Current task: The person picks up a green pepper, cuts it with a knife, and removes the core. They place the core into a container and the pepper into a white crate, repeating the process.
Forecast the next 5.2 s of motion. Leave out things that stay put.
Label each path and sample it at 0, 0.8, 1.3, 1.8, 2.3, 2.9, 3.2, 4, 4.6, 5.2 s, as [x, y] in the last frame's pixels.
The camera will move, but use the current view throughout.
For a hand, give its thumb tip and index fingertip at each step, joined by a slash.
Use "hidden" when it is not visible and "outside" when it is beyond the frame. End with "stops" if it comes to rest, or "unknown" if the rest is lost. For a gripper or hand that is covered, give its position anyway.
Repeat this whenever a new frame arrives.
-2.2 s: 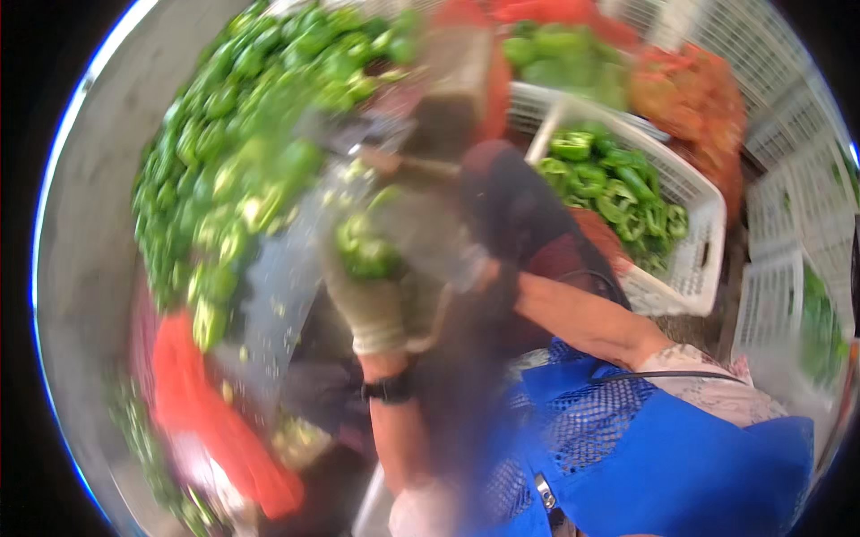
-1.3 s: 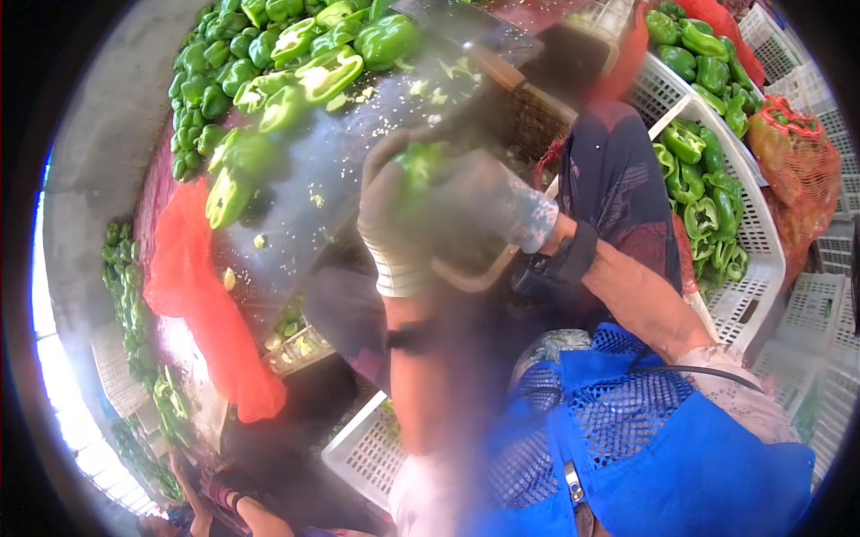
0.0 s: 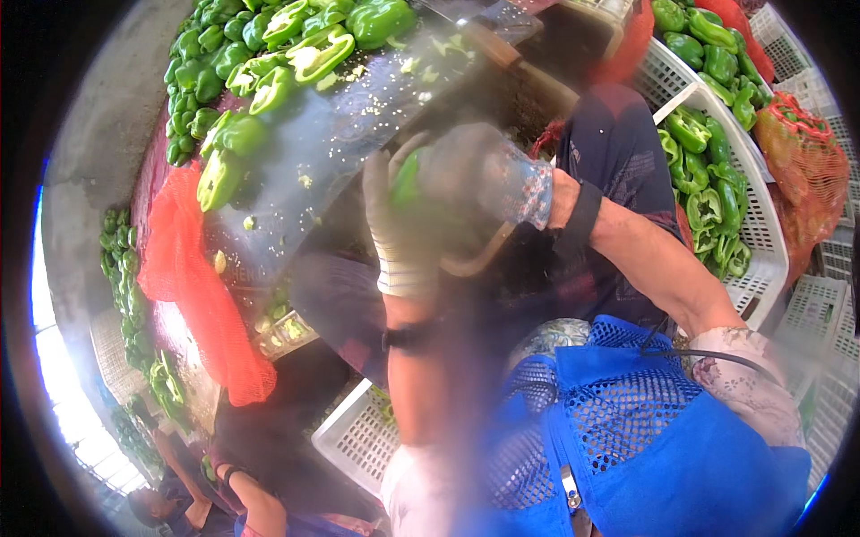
cleaver with wooden handle: [464, 24] [464, 24] [464, 24] [464, 24] [464, 24] [392, 13] outside [396, 12] outside outside
green pepper half: [408, 179] [407, 175] [390, 125] [409, 146] [677, 48] hidden hidden hidden hidden hidden
left hand: [365, 155]/[415, 129] [361, 166]/[383, 129] [333, 144]/[373, 107] [335, 101]/[392, 61] outside [375, 57]/[351, 52] [308, 8]/[290, 1] [325, 55]/[323, 30] outside outside
right hand: [433, 191]/[435, 182] [438, 150]/[441, 130] [424, 149]/[408, 101] [420, 157]/[415, 76] [524, 45]/[528, 13] outside [439, 6]/outside [420, 18]/[422, 20] outside [463, 35]/[444, 0]

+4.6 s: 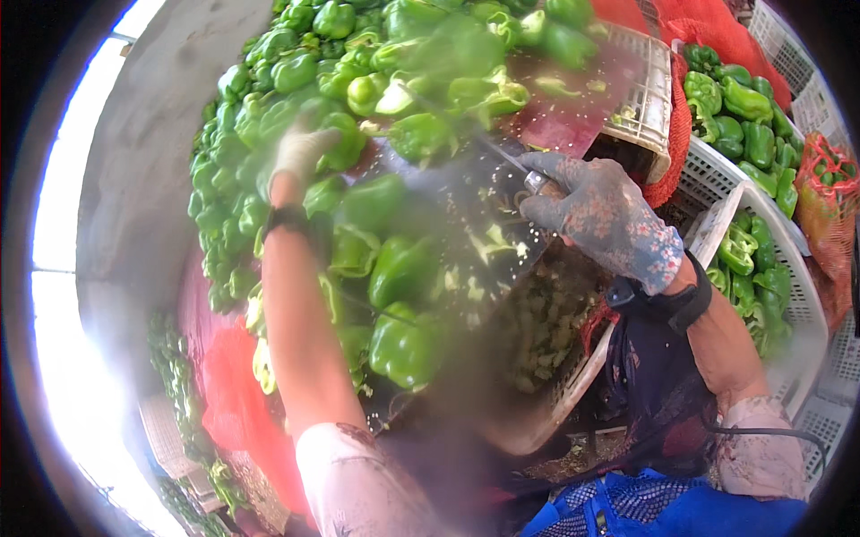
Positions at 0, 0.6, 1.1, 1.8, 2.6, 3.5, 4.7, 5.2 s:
cleaver with wooden handle: [511, 161] [452, 180] [507, 258] stops
green pepper half: hidden hidden [415, 363] [414, 417] [401, 425] [447, 424] [472, 396] [783, 382]
large green pepper half: hidden hidden hidden hidden [398, 368] [398, 368] [398, 368] [409, 312]
left hand: [341, 129]/[323, 104] [252, 151]/[273, 135] [411, 378]/[402, 331] [372, 431]/[384, 381] [366, 435]/[380, 404] [397, 424]/[426, 389] [421, 378]/[412, 345] [442, 325]/[387, 290]
right hand: [525, 201]/[514, 148] [507, 225]/[479, 178] [437, 447]/[403, 344] [460, 375]/[430, 348] [434, 424]/[413, 416] [479, 383]/[468, 356] [525, 412]/[509, 368] [684, 364]/[693, 323]

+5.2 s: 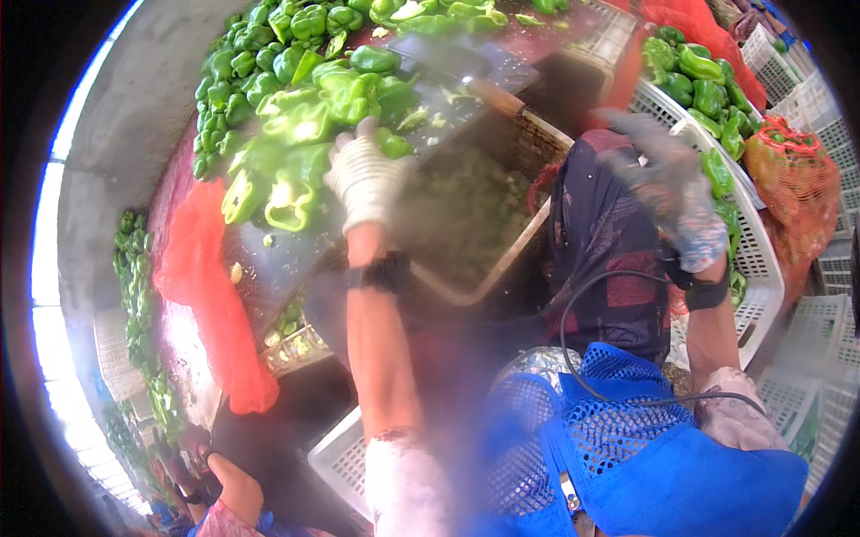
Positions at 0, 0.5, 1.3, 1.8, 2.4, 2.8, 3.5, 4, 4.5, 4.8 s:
large green pepper half: [383, 145] [377, 211] [423, 221] [425, 217] [410, 237] [405, 234] [423, 230] [412, 233] [406, 232] [378, 194]
left hand: [409, 152]/[372, 116] [354, 216]/[365, 182] [397, 202]/[421, 175] [396, 205]/[423, 185] [371, 220]/[394, 197] [349, 227]/[382, 195] [380, 211]/[411, 195] [365, 220]/[394, 196] [353, 223]/[382, 195] [404, 191]/[385, 170]
right hand: [613, 152]/[611, 112] [410, 209]/[394, 180] [433, 245]/[439, 236] [424, 250]/[428, 228] [426, 210]/[426, 186] [435, 249]/[426, 229] [435, 225]/[432, 212] [456, 239]/[446, 233] [450, 200]/[444, 190] [527, 101]/[533, 64]

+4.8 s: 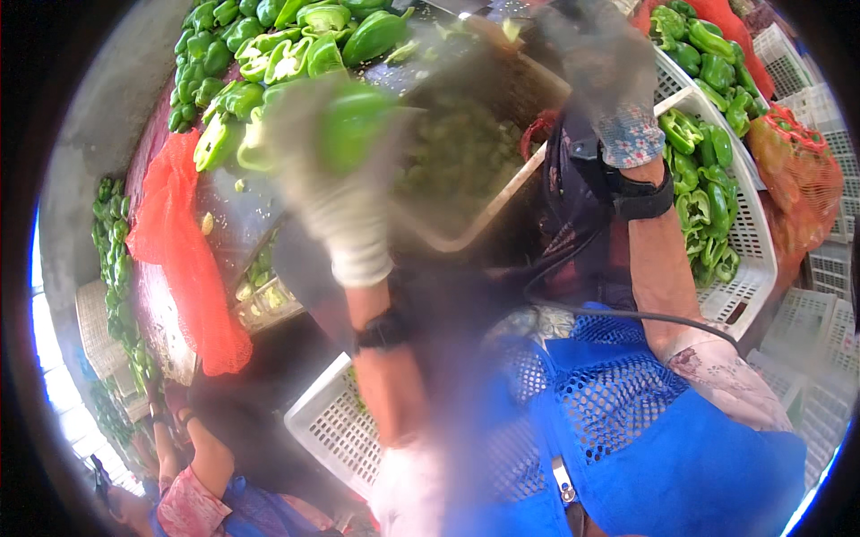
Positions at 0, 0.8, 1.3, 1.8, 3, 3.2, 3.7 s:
large green pepper half: [352, 126] [700, 118] hidden hidden hidden hidden hidden
green pepper half: hidden hidden [319, 59] [325, 149] [395, 174] [396, 174] [381, 168]
left hand: [381, 119]/[361, 96] [467, 7]/outside [301, 55]/[284, 51] [288, 152]/[311, 120] [381, 151]/[383, 137] [382, 150]/[381, 138] [335, 156]/[352, 134]
right hand: [524, 29]/outside [727, 117]/[721, 96] [528, 53]/[516, 28] [391, 124]/[371, 115] [429, 199]/[428, 179] [426, 197]/[423, 174] [437, 120]/[429, 99]

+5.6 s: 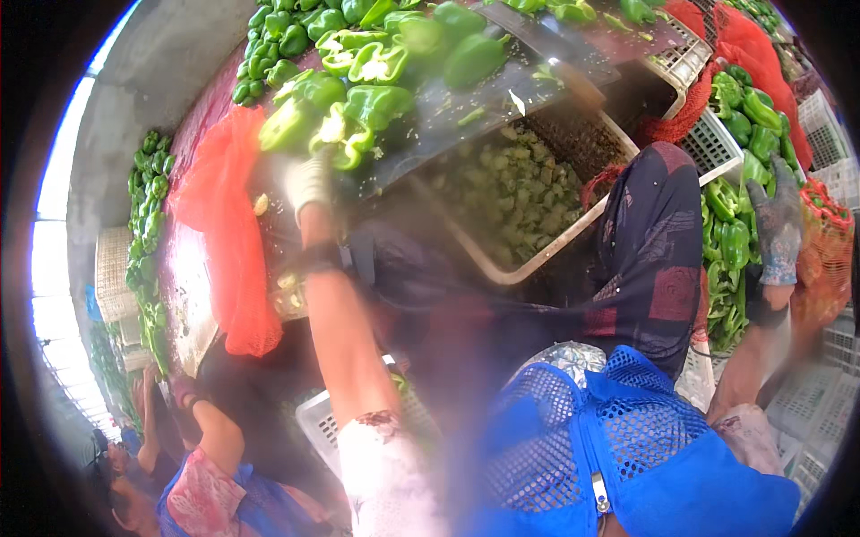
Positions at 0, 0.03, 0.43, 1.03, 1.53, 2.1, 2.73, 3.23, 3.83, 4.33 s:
green pepper half: [339, 140] [345, 135] [353, 144] [437, 155] [468, 199] [466, 195] [456, 193] [496, 141] [764, 248] [764, 248]
green pepper half: [379, 105] [379, 105] [379, 105] [379, 105] [379, 105] [379, 105] [379, 105] [379, 105] [418, 108] [482, 184]
left hand: [328, 137]/[315, 141] [336, 136]/[322, 139] [351, 148]/[327, 143] [467, 157]/[422, 121] [431, 158]/[460, 138] [429, 170]/[440, 143] [439, 172]/[426, 142] [436, 86]/[439, 76] [390, 102]/[396, 88] [442, 153]/[457, 120]
right hand: [755, 165]/[770, 139] [751, 171]/[765, 146] [454, 173]/[436, 153] [447, 168]/[436, 127] [470, 211]/[457, 180] [503, 165]/[492, 146] [507, 168]/[496, 145] [542, 121]/[526, 89] [600, 136]/[591, 108] [472, 206]/[479, 179]

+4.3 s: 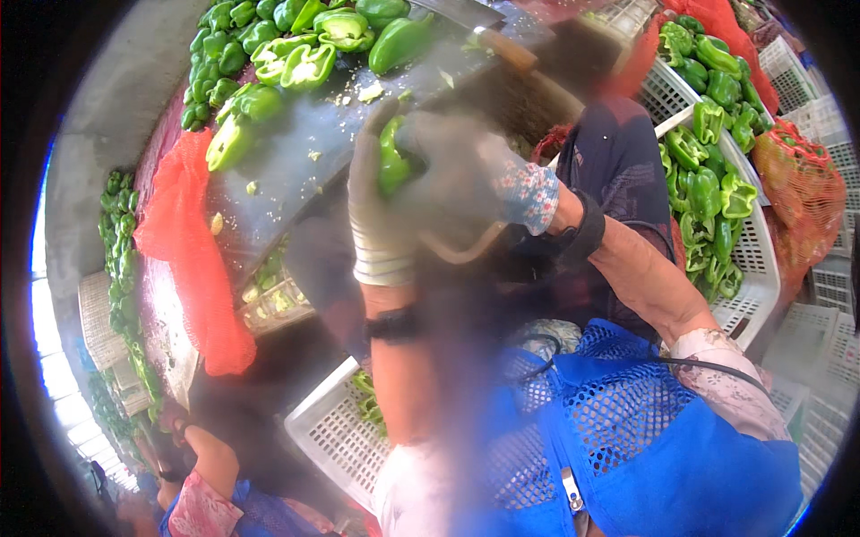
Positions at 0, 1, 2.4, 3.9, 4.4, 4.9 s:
green pepper half: [394, 157] [380, 182] [751, 152] [751, 152] [751, 152] hidden
green pepper half: [400, 44] [400, 44] [382, 104] [402, 143] [640, 72] hidden
green pepper half: hidden hidden hidden hidden [261, 91] [286, 87]
left hand: [362, 136]/[380, 102] [331, 155]/[360, 120] [413, 122]/[373, 78] [392, 144]/[383, 117] [294, 57]/[297, 65] [314, 70]/[313, 74]
right hand: [402, 185]/[407, 156] [443, 105]/[453, 84] [409, 108]/[406, 90] [433, 136]/[427, 133] [654, 71]/[623, 56] [385, 96]/[413, 85]

